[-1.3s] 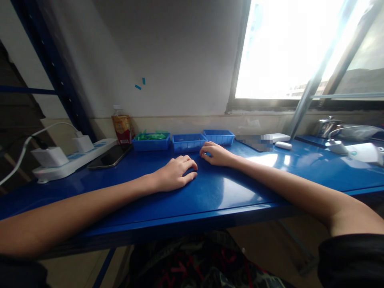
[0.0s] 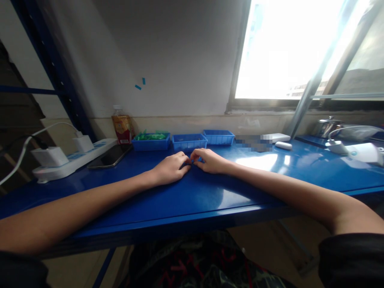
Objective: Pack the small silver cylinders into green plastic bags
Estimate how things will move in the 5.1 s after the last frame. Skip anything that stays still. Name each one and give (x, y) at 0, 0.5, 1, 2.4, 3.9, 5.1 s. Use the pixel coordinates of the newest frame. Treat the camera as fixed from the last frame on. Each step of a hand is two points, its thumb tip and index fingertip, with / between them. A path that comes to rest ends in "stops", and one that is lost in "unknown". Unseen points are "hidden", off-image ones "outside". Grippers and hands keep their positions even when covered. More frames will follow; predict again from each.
left hand: (191, 167)/(192, 166) (193, 156)/(193, 163) (194, 153)/(194, 160) (193, 154)/(193, 161) (190, 157)/(188, 166) (194, 170)/(196, 170)
right hand: (197, 163)/(191, 162) (195, 157)/(188, 156) (195, 156)/(190, 154) (196, 154)/(193, 151) (194, 157)/(192, 157) (209, 152)/(207, 150)

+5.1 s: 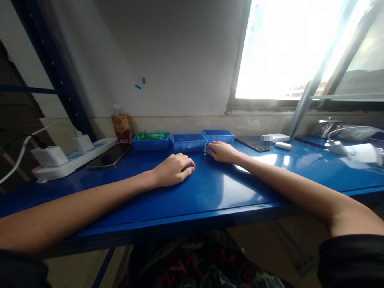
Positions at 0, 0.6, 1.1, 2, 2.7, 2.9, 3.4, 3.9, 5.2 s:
small silver cylinder: (205, 150) (206, 150) (204, 148) (191, 156) (192, 158) (192, 157) (192, 158) (192, 157) (188, 161)
left hand: (194, 170)/(196, 170) (194, 170)/(195, 170) (194, 164)/(194, 162) (193, 159)/(191, 160) (192, 156)/(189, 164) (194, 158)/(191, 162) (195, 160)/(192, 159) (193, 158)/(191, 162) (190, 165)/(189, 161)
right hand: (209, 152)/(207, 150) (208, 153)/(207, 153) (206, 150)/(205, 150) (196, 160)/(193, 157) (196, 160)/(193, 159) (196, 160)/(193, 158) (196, 160)/(194, 159) (196, 160)/(193, 158) (200, 152)/(199, 150)

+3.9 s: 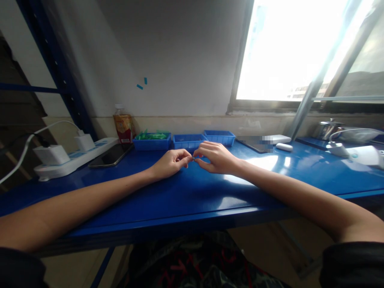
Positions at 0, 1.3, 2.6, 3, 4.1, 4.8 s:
small silver cylinder: hidden hidden (205, 156) (199, 158) (192, 159) (192, 158)
left hand: (194, 158)/(192, 162) (191, 165)/(189, 161) (194, 168)/(192, 170) (194, 165)/(193, 161) (192, 163)/(192, 161) (193, 159)/(192, 163)
right hand: (197, 160)/(194, 159) (201, 152)/(200, 151) (208, 157)/(205, 157) (202, 160)/(200, 158) (197, 160)/(195, 160) (196, 160)/(195, 160)

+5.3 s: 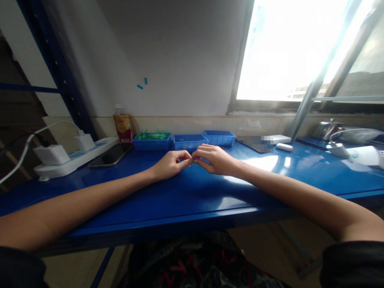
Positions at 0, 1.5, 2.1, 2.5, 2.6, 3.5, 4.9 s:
left hand: (195, 161)/(192, 165) (197, 163)/(196, 165) (188, 164)/(189, 171) (186, 170)/(193, 167) (188, 171)/(193, 168) (180, 162)/(183, 158) (195, 142)/(191, 137)
right hand: (196, 161)/(193, 162) (198, 162)/(193, 162) (207, 167)/(201, 160) (202, 160)/(200, 159) (204, 143)/(203, 138) (221, 135)/(225, 137) (229, 132)/(232, 135)

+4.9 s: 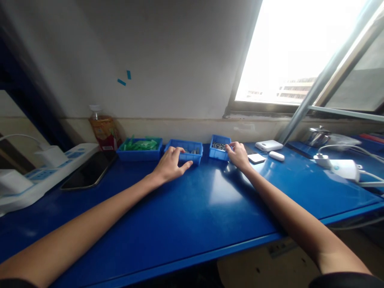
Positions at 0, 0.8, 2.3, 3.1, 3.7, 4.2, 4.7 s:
blue plastic bin: (185, 152) (181, 160) (185, 156) (182, 153) (179, 152) (180, 144) (178, 151)
blue plastic bin: (220, 147) (215, 152) (209, 153) (209, 154) (215, 154) (221, 148) (211, 151)
pile of small silver cylinders: (191, 150) (179, 158) (186, 162) (196, 169) (196, 174) stops
pile of small metal screws: (220, 146) (212, 154) (204, 161) (208, 162) (214, 160) (221, 155) (211, 160)
left hand: (190, 161)/(185, 152) (173, 170)/(171, 169) (186, 174)/(179, 157) (184, 172)/(183, 153) (178, 168)/(178, 151) (178, 157)/(176, 141) (173, 164)/(169, 146)
right hand: (227, 145)/(229, 147) (228, 149)/(222, 143) (212, 156)/(210, 145) (211, 158)/(211, 147) (222, 154)/(223, 143) (232, 146)/(233, 141) (221, 149)/(219, 141)

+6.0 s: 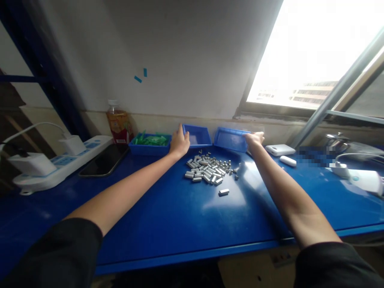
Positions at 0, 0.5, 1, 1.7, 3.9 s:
blue plastic bin: (196, 137) (194, 141) (192, 145) (190, 146) (192, 143)
blue plastic bin: (228, 139) (225, 143) (223, 147) (221, 148) (225, 147)
bunch of green plastic bags: (150, 141) (150, 141) (150, 141) (150, 141) (163, 139)
left hand: (187, 133)/(181, 124) (193, 147)/(192, 138) (192, 148)/(198, 146) (194, 147)/(196, 142) (168, 146)/(164, 141)

